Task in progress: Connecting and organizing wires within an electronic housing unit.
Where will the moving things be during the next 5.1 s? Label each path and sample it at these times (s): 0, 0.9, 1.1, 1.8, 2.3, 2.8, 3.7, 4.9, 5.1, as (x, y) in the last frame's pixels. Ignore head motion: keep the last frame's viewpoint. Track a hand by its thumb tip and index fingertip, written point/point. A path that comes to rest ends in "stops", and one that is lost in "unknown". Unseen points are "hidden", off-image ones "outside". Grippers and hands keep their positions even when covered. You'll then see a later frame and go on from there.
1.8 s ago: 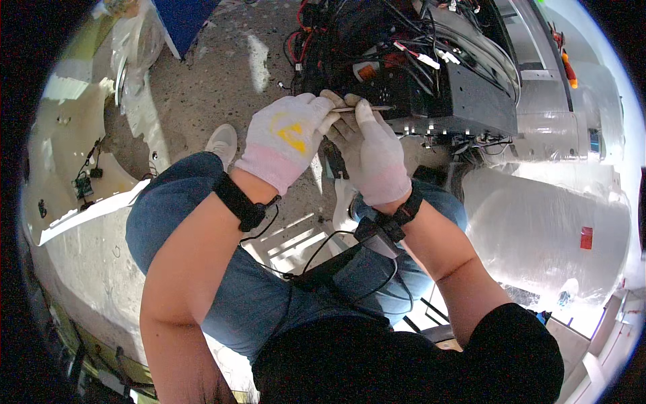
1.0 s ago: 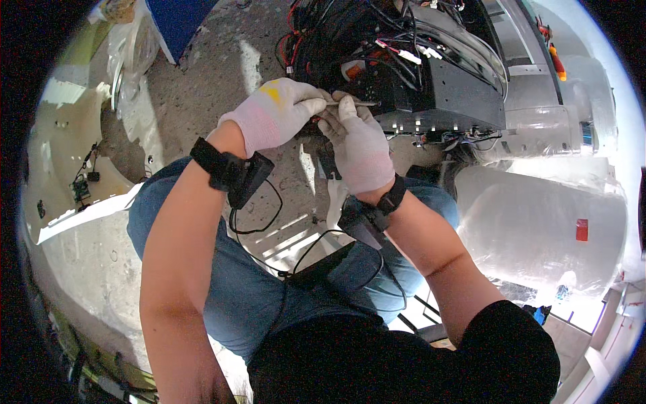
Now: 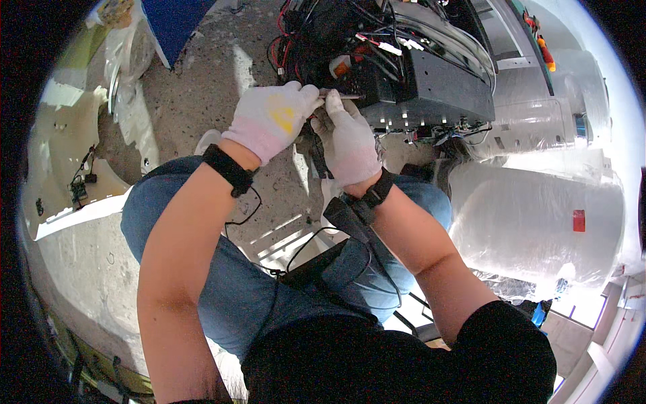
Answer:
screwdriver with metal shaft: (323, 96) (292, 87) (287, 89) (285, 94) (293, 99) (314, 108) (299, 102) (293, 112) (290, 113)
left hand: (314, 105)/(306, 98) (303, 95)/(300, 85) (280, 86)/(263, 90) (281, 86)/(275, 112) (279, 105)/(272, 107) (301, 115)/(295, 115) (280, 106)/(291, 94) (292, 118)/(280, 111) (277, 121)/(276, 109)
right hand: (336, 93)/(320, 94) (276, 77)/(293, 69) (286, 93)/(294, 89) (268, 79)/(284, 103) (272, 102)/(292, 101) (333, 112)/(321, 116) (346, 76)/(330, 77) (344, 82)/(334, 76) (343, 76)/(335, 70)

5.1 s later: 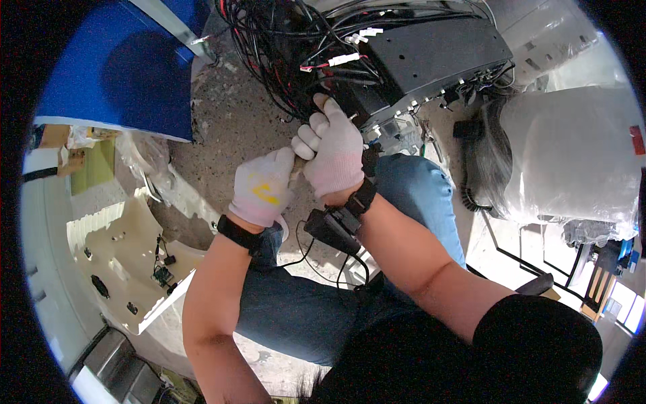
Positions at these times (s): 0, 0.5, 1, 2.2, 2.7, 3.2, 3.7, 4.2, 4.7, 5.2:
screwdriver with metal shaft: (300, 162) (306, 140) (315, 143) (319, 140) (322, 142) (317, 132) (320, 134) (318, 135) (327, 126) (327, 132)
left hand: (294, 170)/(286, 161) (294, 157)/(282, 153) (307, 153)/(298, 163) (316, 145)/(313, 164) (310, 142)/(304, 168) (307, 148)/(298, 143) (307, 143)/(311, 143) (306, 134)/(319, 148) (318, 143)/(305, 138) (319, 142)/(313, 143)
right hand: (327, 100)/(316, 99) (331, 108)/(317, 104) (329, 126)/(317, 124) (334, 123)/(318, 120) (334, 126)/(327, 130) (334, 121)/(318, 118) (335, 120)/(325, 124) (333, 122)/(321, 122) (339, 114)/(328, 117) (339, 119)/(327, 126)

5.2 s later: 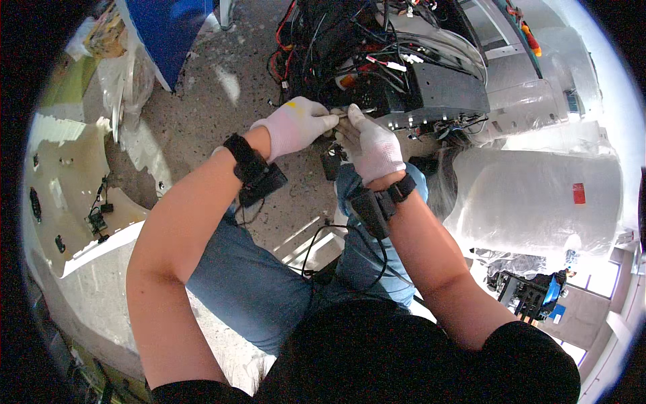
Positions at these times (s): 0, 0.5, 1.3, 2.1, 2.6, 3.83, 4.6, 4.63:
left hand: (335, 119)/(323, 120) (337, 114)/(333, 107) (338, 112)/(329, 129) (334, 117)/(328, 110) (333, 115)/(324, 135) (339, 117)/(326, 123) (334, 111)/(327, 129) (335, 111)/(327, 129)

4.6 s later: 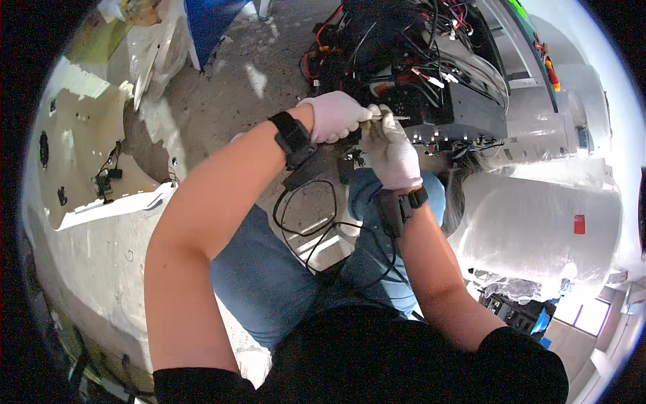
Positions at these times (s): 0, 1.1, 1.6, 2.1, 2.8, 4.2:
screwdriver with metal shaft: (374, 117) (388, 107) (386, 107) (383, 107) (376, 119) (377, 126)
left hand: (370, 114)/(359, 129) (383, 110)/(371, 103) unknown
right hand: (391, 116)/(383, 108) (458, 191)/(444, 183) (464, 203)/(451, 193) (450, 189)/(437, 183) (393, 121)/(375, 119) (397, 120)/(382, 115)

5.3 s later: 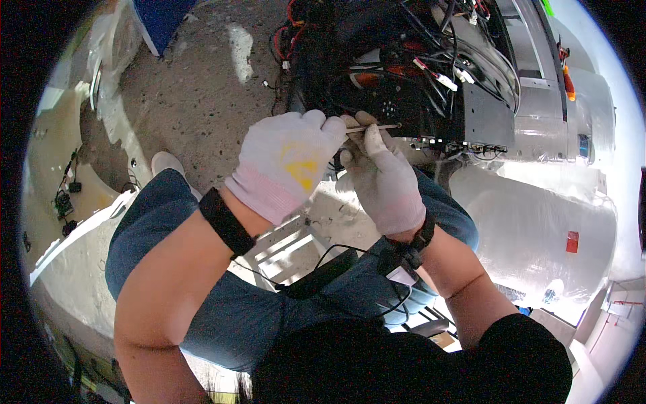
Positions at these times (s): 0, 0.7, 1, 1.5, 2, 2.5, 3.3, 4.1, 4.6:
screwdriver with metal shaft: (351, 130) (352, 126) (360, 127) (345, 128) (346, 122) (340, 127) (345, 121) (335, 127) (351, 127)
left hand: (338, 141)/(326, 131) (346, 132)/(325, 139) (344, 137)/(334, 121) (335, 123)/(324, 138) (334, 130)/(324, 114) (335, 126)/(313, 139) (339, 118)/(318, 110) (344, 134)/(322, 120) (341, 133)/(324, 121)
right hand: (375, 127)/(355, 115) (374, 125)/(347, 113) (378, 124)/(350, 114) (371, 126)/(343, 121) (377, 119)/(351, 111) (366, 122)/(341, 115) (367, 116)/(342, 118) (364, 121)/(339, 119) (393, 122)/(358, 113)

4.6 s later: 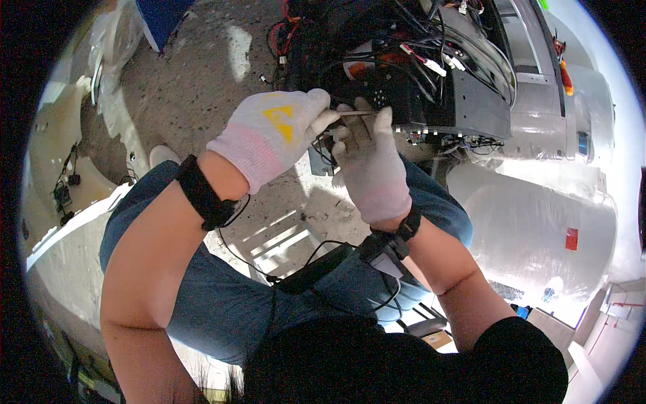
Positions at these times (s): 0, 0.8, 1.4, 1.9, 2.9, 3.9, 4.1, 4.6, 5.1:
screwdriver with metal shaft: (341, 114) (319, 125) (327, 121) (326, 119) (331, 114) (331, 118) stops
left hand: (331, 119)/(314, 109) (316, 127)/(303, 114) (322, 124)/(310, 109) (322, 123)/(312, 110) (323, 114)/(315, 109) (317, 128)/(310, 117) (317, 127)/(311, 117) (324, 123)/(315, 143) (327, 126)/(311, 120)
right hand: (383, 110)/(350, 102) (333, 138)/(318, 128) (344, 130)/(323, 124) (343, 128)/(324, 125) (338, 133)/(325, 128) (346, 115)/(330, 112) (341, 119)/(327, 117) (347, 113)/(328, 117) (350, 112)/(330, 110)

